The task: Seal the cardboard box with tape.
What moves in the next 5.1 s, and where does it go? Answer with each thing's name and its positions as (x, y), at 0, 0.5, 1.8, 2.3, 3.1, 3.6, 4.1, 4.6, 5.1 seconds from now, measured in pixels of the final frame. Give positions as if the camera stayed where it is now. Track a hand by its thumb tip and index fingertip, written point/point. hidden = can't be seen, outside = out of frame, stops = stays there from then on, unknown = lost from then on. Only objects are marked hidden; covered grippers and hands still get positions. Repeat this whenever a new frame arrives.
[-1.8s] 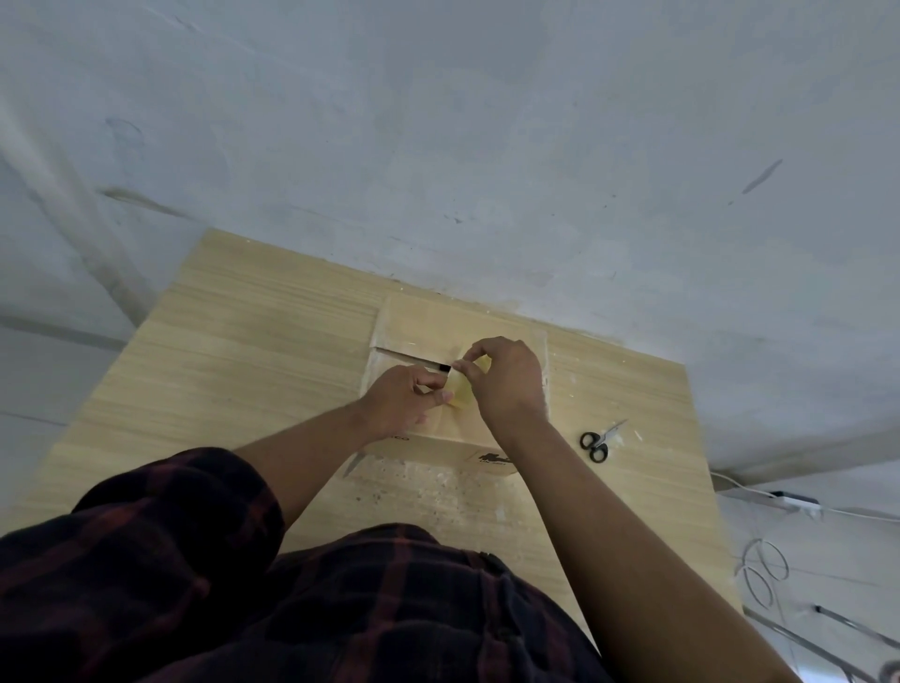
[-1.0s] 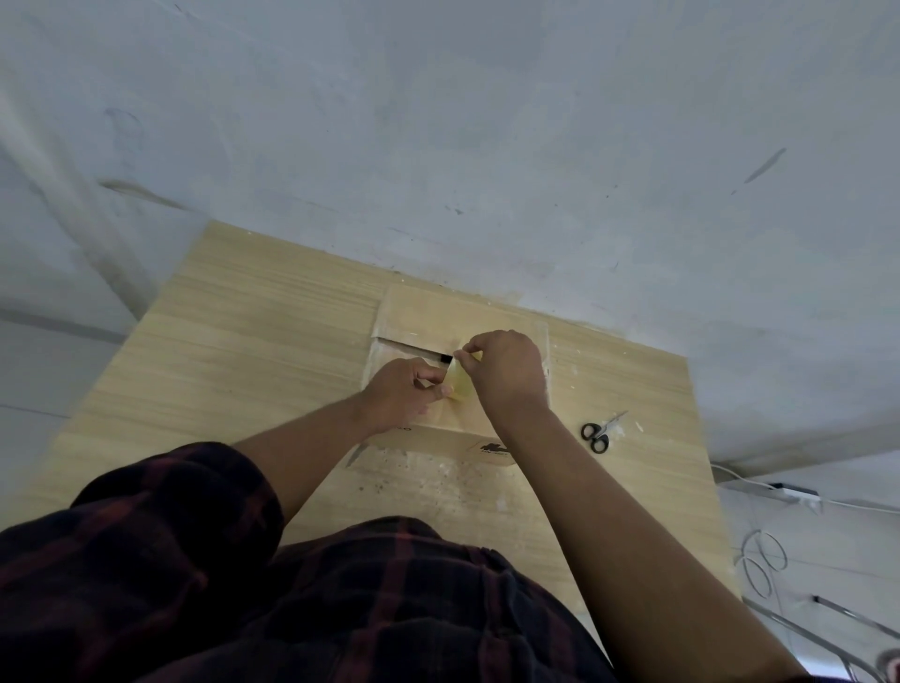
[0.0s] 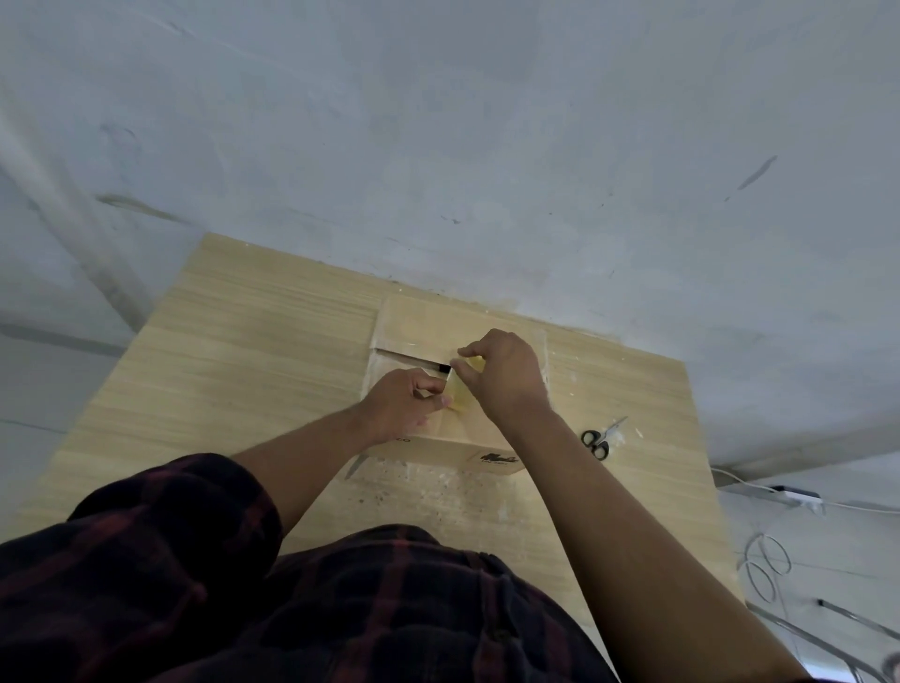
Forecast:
roll of clear packing tape: (461, 387) (457, 387) (427, 394) (428, 396) (428, 392) (426, 389) (428, 395) (430, 402) (445, 410)
left hand: (447, 398)/(449, 389) (442, 394)/(450, 394) (427, 352)/(441, 361) (429, 354)/(441, 364) (427, 347)/(441, 361) (425, 344)/(441, 360) (418, 347)/(434, 362) (426, 356)/(439, 375) (424, 366)/(440, 384)
right hand: (457, 357)/(464, 351) (468, 358)/(469, 359) (447, 396)/(450, 375) (451, 387)/(449, 385) (446, 379)/(444, 374) (456, 376)/(446, 382) (442, 373)/(442, 362) (458, 378)/(449, 384) (470, 374)/(463, 377)

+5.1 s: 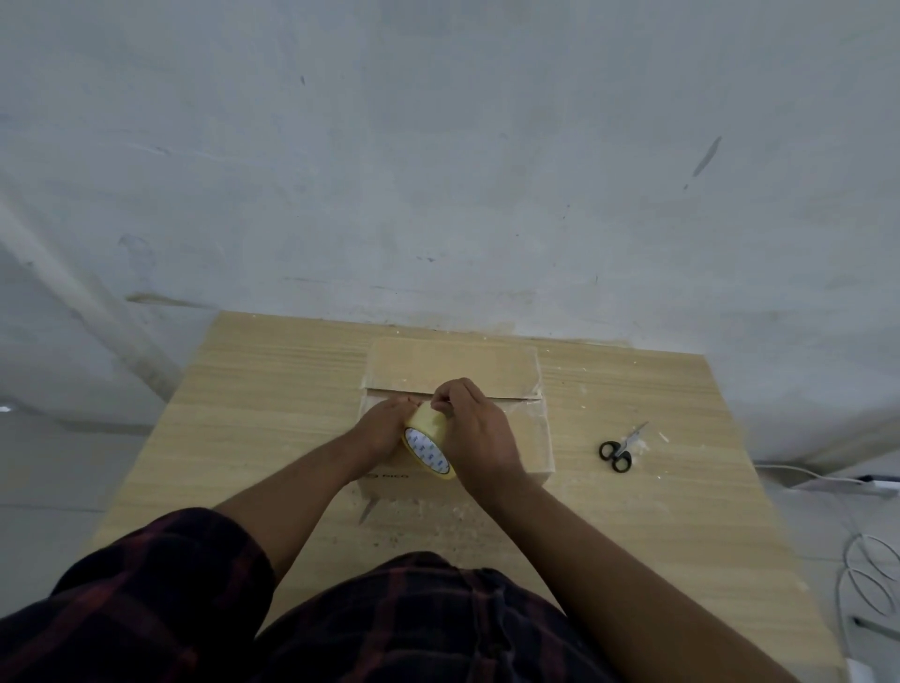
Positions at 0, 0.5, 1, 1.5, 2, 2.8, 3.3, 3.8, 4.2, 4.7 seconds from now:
roll of clear packing tape: (430, 441) (435, 439) (444, 441) (428, 419) (414, 417) (391, 414) (377, 398) (371, 366) (387, 347) (390, 376)
left hand: (408, 401)/(428, 416) (415, 391)/(427, 400) (437, 407)/(441, 397) (411, 387)/(405, 397) (386, 395)/(378, 399) (358, 401)/(357, 409) (314, 390)/(317, 396) (321, 364)/(322, 375) (332, 355)/(333, 370) (355, 381)/(350, 395)
right hand: (441, 402)/(439, 406) (453, 399)/(448, 398) (451, 392)/(448, 397) (416, 440)/(442, 395) (419, 436)/(428, 403) (368, 396)/(399, 425) (348, 401)/(400, 385) (340, 356)/(390, 384) (352, 343)/(410, 370) (362, 370)/(397, 385)

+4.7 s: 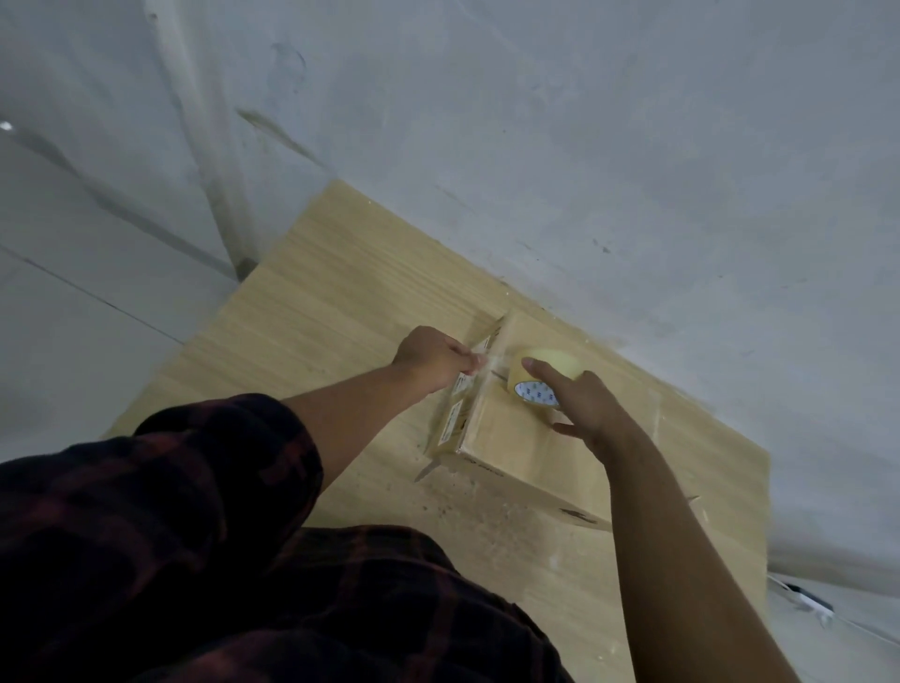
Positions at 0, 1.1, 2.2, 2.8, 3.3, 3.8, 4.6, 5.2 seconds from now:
roll of clear packing tape: (544, 380) (527, 372) (559, 378) (549, 381) stops
left hand: (489, 356)/(471, 363) (470, 359)/(465, 366) (461, 340)/(454, 347) (456, 345)/(448, 356) (455, 353)/(448, 360) (462, 365)/(455, 373) (472, 371)/(440, 364) (501, 422)/(486, 364)
right hand: (523, 363)/(540, 387) (520, 344)/(519, 379) (541, 355)/(556, 384) (530, 361)/(560, 390) (524, 361)/(563, 381) stops

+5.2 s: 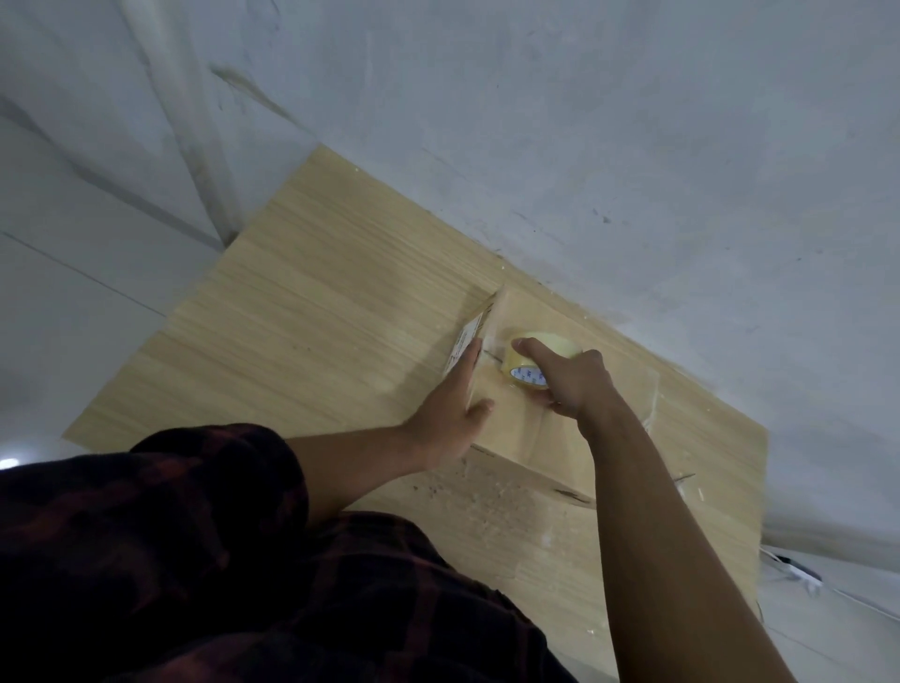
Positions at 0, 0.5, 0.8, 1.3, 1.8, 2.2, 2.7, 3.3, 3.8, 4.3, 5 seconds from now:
roll of clear packing tape: (539, 362) (539, 363) (542, 363) (536, 352) (569, 374) (570, 381) (579, 385) (590, 392) (595, 392) (603, 400) (621, 412)
left hand: (493, 403)/(478, 342) (499, 409)/(476, 339) (495, 421)/(483, 303) (495, 407)/(505, 326) (497, 406)/(507, 327) (499, 409)/(512, 331) (491, 463)/(534, 335) (489, 462)/(516, 339) stops
right hand: (514, 337)/(558, 361) (514, 341)/(563, 360) (520, 340)/(574, 346) (514, 339)/(550, 357) (547, 366)/(605, 371) (574, 363)/(588, 373) (585, 369)/(586, 389) (577, 371)/(601, 406) (582, 372)/(597, 405) (594, 382)/(600, 416) (611, 386)/(630, 412)

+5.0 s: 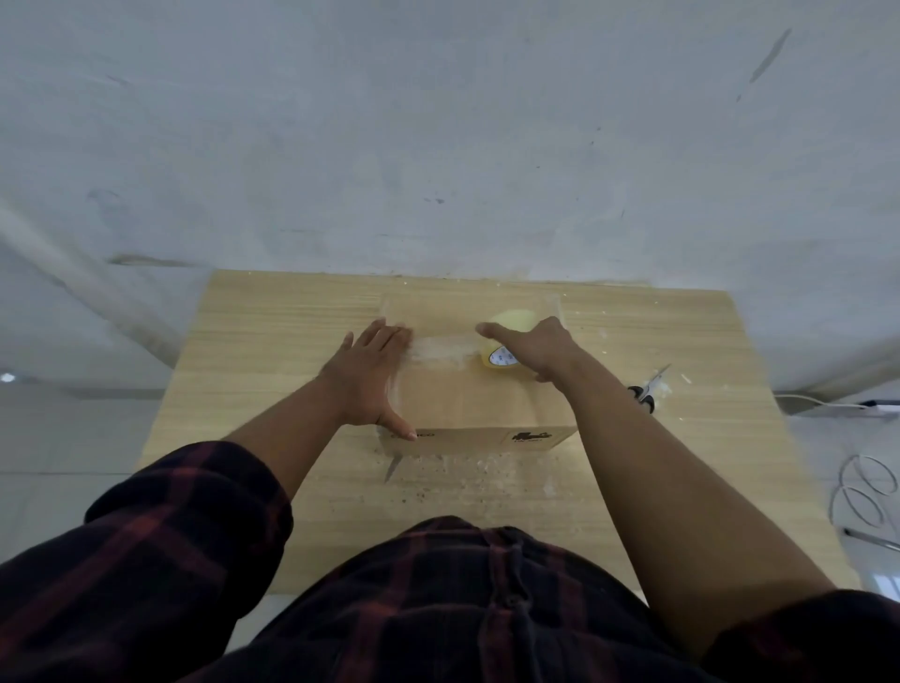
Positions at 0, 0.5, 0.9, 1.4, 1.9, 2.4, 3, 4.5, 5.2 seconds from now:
roll of clear packing tape: (510, 341) (526, 340) (534, 338) (534, 335) (534, 337) (535, 337) (532, 336) stops
left hand: (419, 439)/(406, 327) (417, 439)/(407, 328) (419, 441)/(402, 326) (435, 438)/(397, 348) (442, 439)/(401, 356) (447, 438)/(408, 353) (457, 435)/(413, 347) (465, 435)/(434, 357) (467, 439)/(444, 354)
right hand: (475, 324)/(532, 338) (498, 332)/(561, 329) (499, 339)/(572, 320) (515, 322)/(557, 329) (516, 325)/(560, 327) (517, 328)/(560, 328) (514, 327)/(560, 324) (511, 332)/(556, 327) (506, 331)/(557, 322)

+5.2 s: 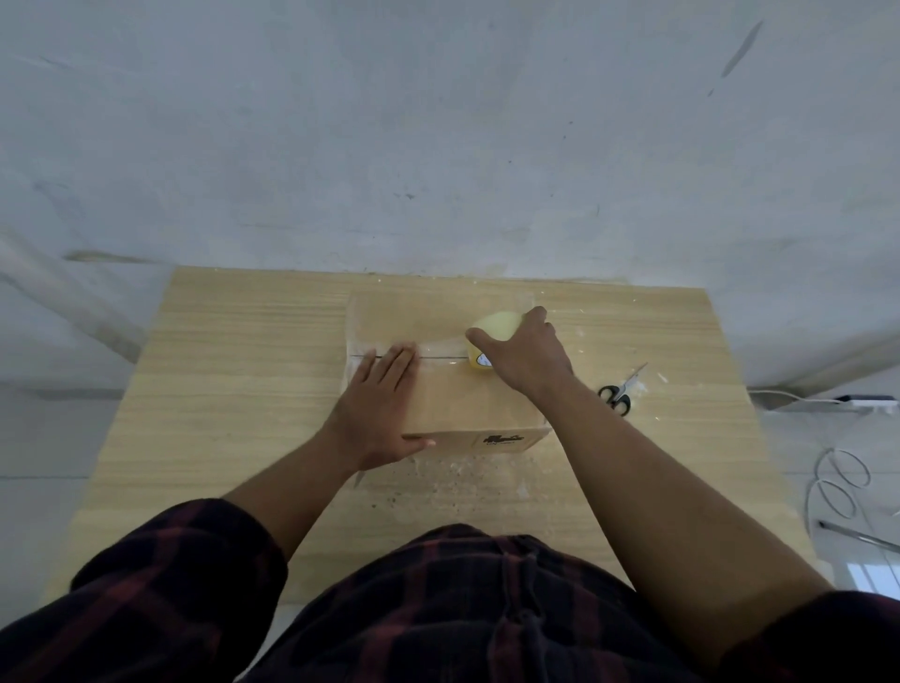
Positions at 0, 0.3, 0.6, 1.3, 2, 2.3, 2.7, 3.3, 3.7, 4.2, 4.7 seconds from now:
roll of clear packing tape: (495, 339) (496, 340) (494, 339) (493, 339) (492, 340) (493, 341) (491, 342) (520, 337) (520, 336) (532, 339) (552, 333)
left hand: (435, 443)/(411, 355) (441, 445)/(414, 356) (453, 438)/(419, 356) (460, 443)/(426, 351) (400, 440)/(371, 351) (425, 437)/(378, 351) (454, 438)/(434, 349) (456, 438)/(436, 346) (474, 437)/(436, 346) (477, 435)/(447, 348) (491, 435)/(448, 349)
right hand: (473, 332)/(527, 322) (474, 329)/(523, 329) (480, 330)/(516, 333) (472, 333)/(510, 337) (472, 329)/(513, 333) (470, 331)/(516, 333) (466, 333)/(510, 340) (490, 335)/(548, 332) (488, 333)/(553, 328) (509, 328)/(545, 361) (519, 335)/(589, 316)

